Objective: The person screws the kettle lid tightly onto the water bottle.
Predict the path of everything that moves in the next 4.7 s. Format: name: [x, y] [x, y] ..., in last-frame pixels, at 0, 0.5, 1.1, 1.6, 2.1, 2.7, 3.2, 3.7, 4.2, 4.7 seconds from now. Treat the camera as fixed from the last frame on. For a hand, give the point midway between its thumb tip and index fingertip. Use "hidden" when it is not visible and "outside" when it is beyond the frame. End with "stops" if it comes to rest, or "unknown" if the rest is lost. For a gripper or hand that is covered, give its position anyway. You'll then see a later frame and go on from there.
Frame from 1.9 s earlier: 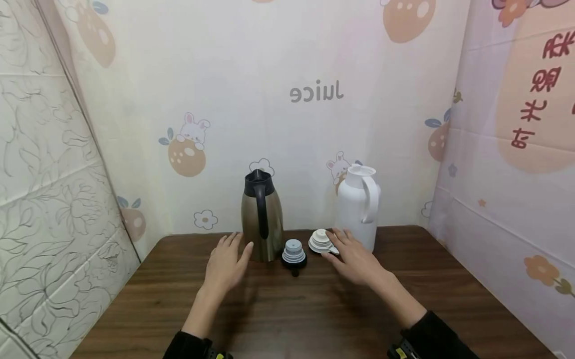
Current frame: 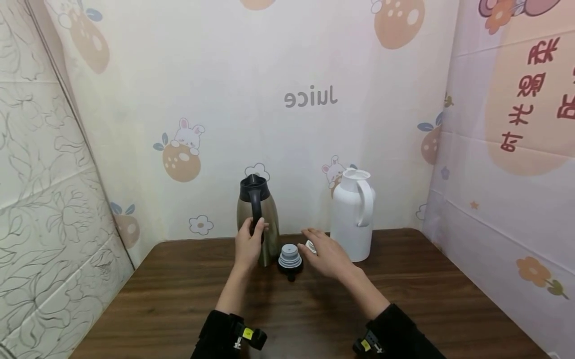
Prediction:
stainless steel thermos jug with black handle: [258, 221] [257, 224] [253, 226] [252, 226] [251, 226] [251, 227] [251, 231] [249, 233] [248, 236] hidden
left hand: [271, 221] [258, 221] [244, 221] [243, 222] [243, 222] [243, 223] [240, 229] unknown
right hand: [309, 240] [311, 239] [303, 236] [283, 214] [274, 204] [271, 205] [270, 210] unknown

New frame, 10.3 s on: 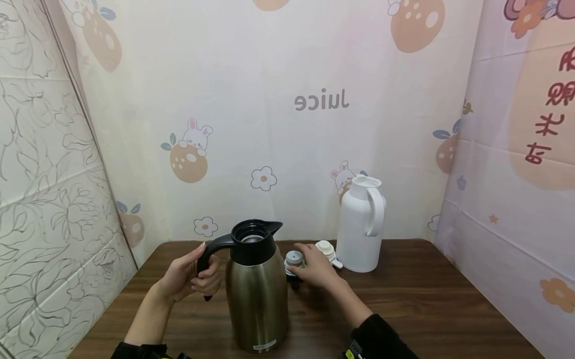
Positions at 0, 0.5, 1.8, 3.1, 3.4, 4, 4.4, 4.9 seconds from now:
black lid with gray threaded stopper: [295, 265] [294, 265] [312, 296] [312, 298] [312, 287] [315, 272] [316, 267] [317, 261]
right hand: [300, 258] [296, 262] [316, 291] [320, 296] [318, 285] [319, 269] [320, 261] [330, 245]

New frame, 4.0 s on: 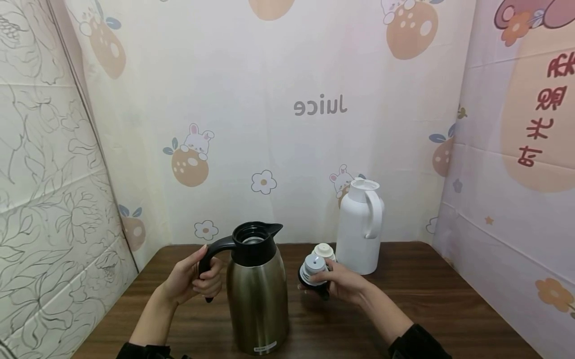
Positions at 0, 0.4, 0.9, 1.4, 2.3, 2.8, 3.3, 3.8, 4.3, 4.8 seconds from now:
black lid with gray threaded stopper: [314, 271] [316, 266] [317, 261] [326, 256] [330, 249] [328, 221] [312, 207] [291, 208] [267, 214] [255, 222]
right hand: [318, 270] [320, 263] [329, 246] [334, 241] [338, 231] [334, 202] [317, 187] [291, 187] [263, 197] [246, 213]

